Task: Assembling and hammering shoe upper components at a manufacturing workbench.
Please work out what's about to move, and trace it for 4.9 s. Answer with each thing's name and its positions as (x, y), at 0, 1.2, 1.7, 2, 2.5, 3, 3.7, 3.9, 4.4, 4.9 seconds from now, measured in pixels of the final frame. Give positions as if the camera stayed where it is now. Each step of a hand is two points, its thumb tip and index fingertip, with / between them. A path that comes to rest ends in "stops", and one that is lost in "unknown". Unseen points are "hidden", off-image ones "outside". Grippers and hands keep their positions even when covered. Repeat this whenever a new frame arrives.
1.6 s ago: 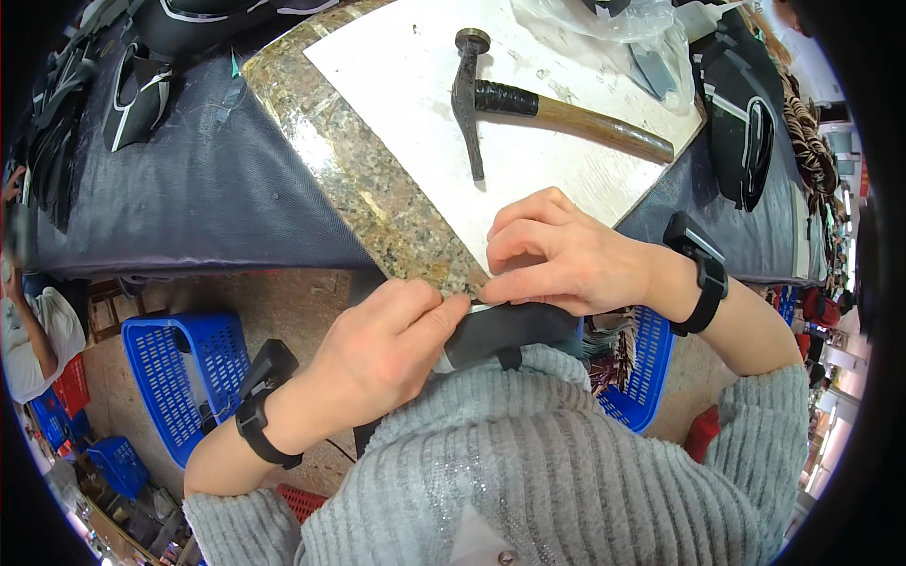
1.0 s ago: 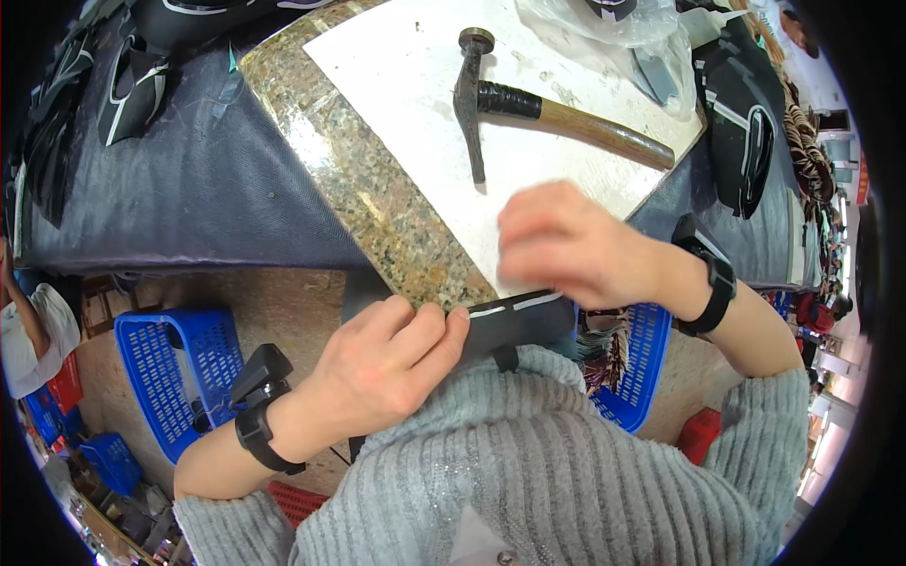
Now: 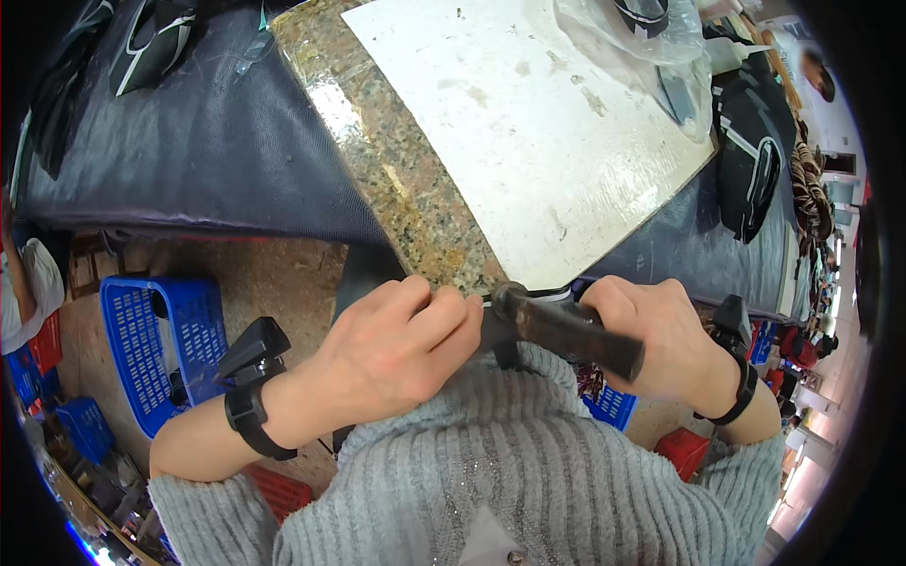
wooden-handled hammer: (573, 325) (570, 322) (555, 333) (607, 314) (589, 325) (568, 327) (519, 333) (517, 340) (614, 275) (599, 292)
black shoe upper with gray trim: (495, 328) (476, 331) (474, 342) (508, 321) (497, 334) (506, 327) (463, 304) (467, 316) (523, 317) (515, 320)
left hand: (434, 341)/(473, 304) (441, 332)/(451, 313) (442, 334)/(451, 311) (471, 332)/(480, 309) (448, 343)/(469, 321) (464, 326)/(469, 306) (449, 288)/(447, 279) (446, 300)/(446, 289) (457, 335)/(487, 298) (455, 330)/(481, 304)
right hand: (579, 349)/(600, 311) (586, 333)/(585, 307) (558, 348)/(574, 311) (587, 339)/(600, 313) (590, 345)/(602, 316) (560, 347)/(588, 326) (524, 324)/(551, 294) (524, 328)/(550, 301) (600, 308)/(609, 290) (583, 333)/(604, 298)

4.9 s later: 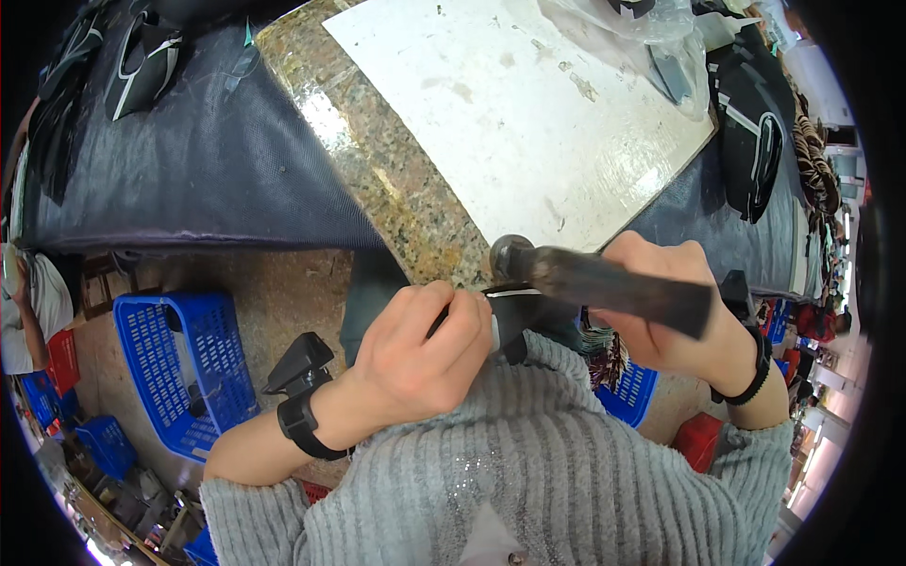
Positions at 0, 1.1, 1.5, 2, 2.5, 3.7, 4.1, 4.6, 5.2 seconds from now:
wooden-handled hammer: (602, 280) (609, 296) (581, 311) (584, 303) (601, 290) (561, 314) (571, 308) (533, 318) (598, 233)
black shoe upper with gray trim: (518, 314) (506, 326) (498, 329) (498, 330) (504, 325) (483, 338) (485, 342) (466, 348) (436, 412)
left hand: (459, 326)/(482, 299) (460, 322)/(468, 306) (472, 307)/(474, 282) (469, 301)/(473, 289) (463, 321)/(473, 296) (452, 326)/(447, 310) (457, 325)/(444, 314) (455, 325)/(403, 260) (404, 378)/(370, 387)
right hand: (588, 323)/(607, 287) (571, 327)/(605, 286) (574, 335)/(607, 299) (594, 311)/(611, 283) (598, 303)/(624, 274) (556, 333)/(591, 290) (549, 334)/(589, 290) (536, 344)/(575, 296) (590, 278)/(609, 255)

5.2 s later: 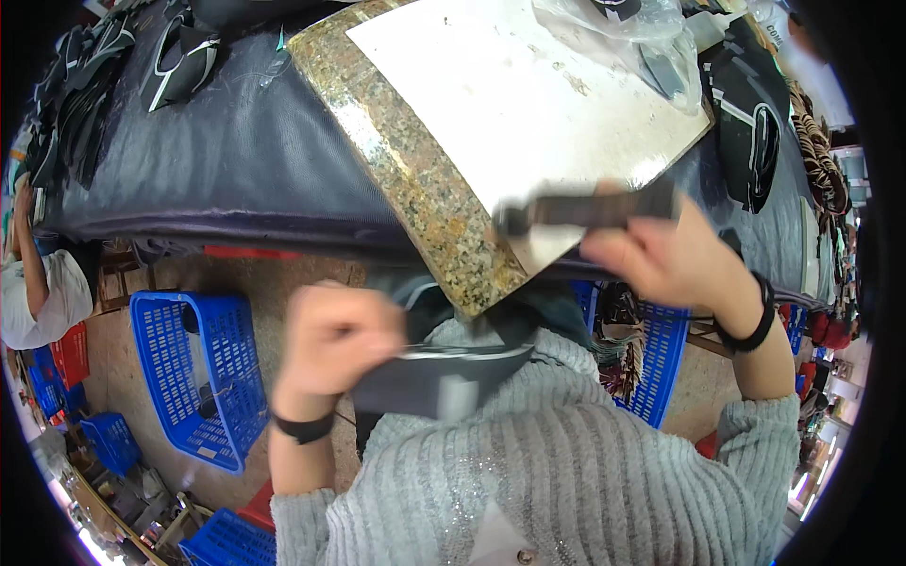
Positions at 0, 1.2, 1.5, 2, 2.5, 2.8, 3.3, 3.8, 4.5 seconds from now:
wooden-handled hammer: (595, 211) (504, 56) stops
black shoe upper with gray trim: (439, 379) (480, 272) (516, 260) (651, 100) (733, 214) (730, 209) (733, 163) (710, 127) (730, 117)
left hand: (409, 340)/(376, 355) (411, 122)/(410, 141) (457, 127)/(468, 133) (683, 22)/(659, 2) (752, 105)/(752, 121) (737, 105)/(736, 121) (717, 91)/(733, 94) (714, 105)/(718, 100) (717, 171)/(731, 164)
right hand: (587, 250)/(606, 231) (491, 167)/(449, 155) (556, 147)/(504, 133) (676, 35)/(652, 21) (759, 186)/(727, 140) (754, 192)/(722, 140) (768, 120)/(714, 86) (739, 158)/(716, 117) (738, 184)/(737, 152)

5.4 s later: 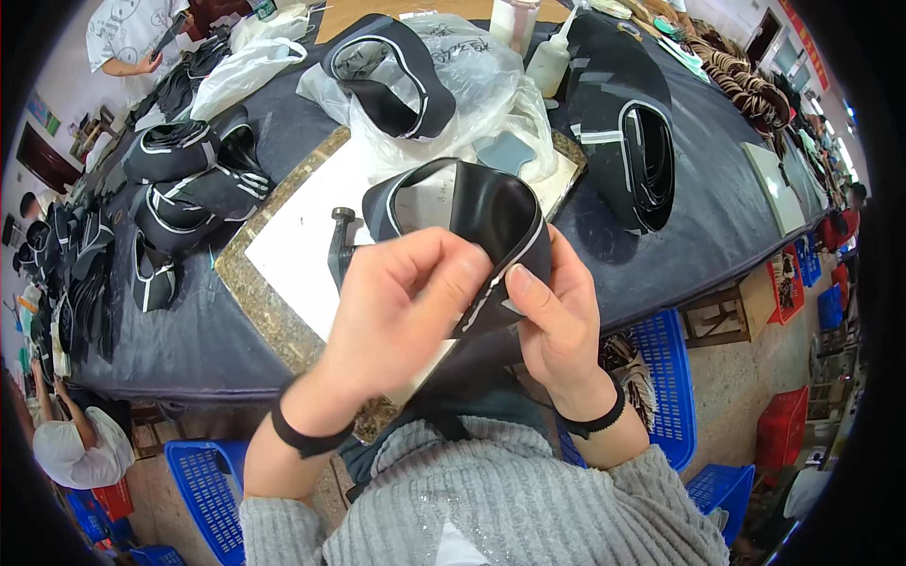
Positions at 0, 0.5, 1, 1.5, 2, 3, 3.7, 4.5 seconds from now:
black shoe upper with gray trim: (474, 226) (471, 221) (485, 308) (426, 303) (482, 285) (637, 168) (643, 160) (669, 189)
nested stack of black shoe uppers: (631, 153) (631, 153) (631, 153) (631, 153) (631, 153) (631, 153) (642, 174) (668, 205)
left hand: (485, 275)/(481, 277) (485, 280)/(486, 278) (469, 280)/(475, 260) (410, 218)/(406, 231) (433, 217)/(450, 213) (621, 125)/(579, 58) (632, 107)/(627, 110) (659, 118)/(645, 142)
right hand: (513, 266)/(507, 240) (521, 254)/(511, 226) (477, 232)/(436, 252) (487, 217)/(465, 208) (521, 245)/(484, 231) (693, 249)/(691, 266) (708, 188)/(691, 184) (703, 211)/(710, 196)

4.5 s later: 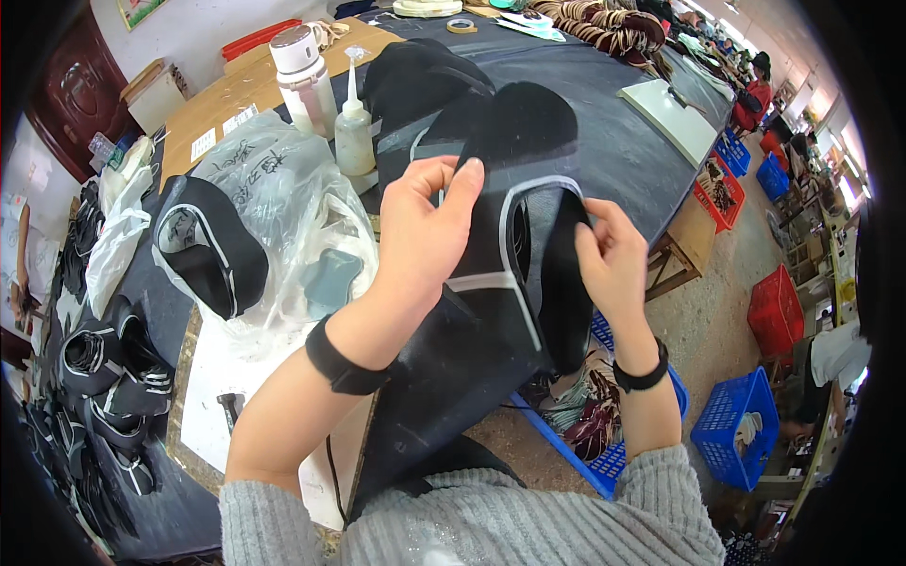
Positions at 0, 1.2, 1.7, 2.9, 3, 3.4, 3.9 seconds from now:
black shoe upper with gray trim: (521, 233) (479, 206) stops
nested stack of black shoe uppers: (527, 252) (488, 212) stops
black shoe upper with gray trim: (130, 467) (130, 467) (117, 464) (202, 511) (201, 511) (207, 505) (208, 506)
left hand: (473, 165)/(468, 199) (198, 310)/(158, 272) (147, 448)/(137, 450) (232, 529)/(217, 527) (237, 531)/(222, 529) stops
right hand: (579, 230)/(583, 205) (555, 159)/(572, 128) (542, 215)/(548, 158) (236, 510)/(230, 505) (237, 511)/(231, 507) (233, 498)/(227, 496) (233, 501)/(233, 503)

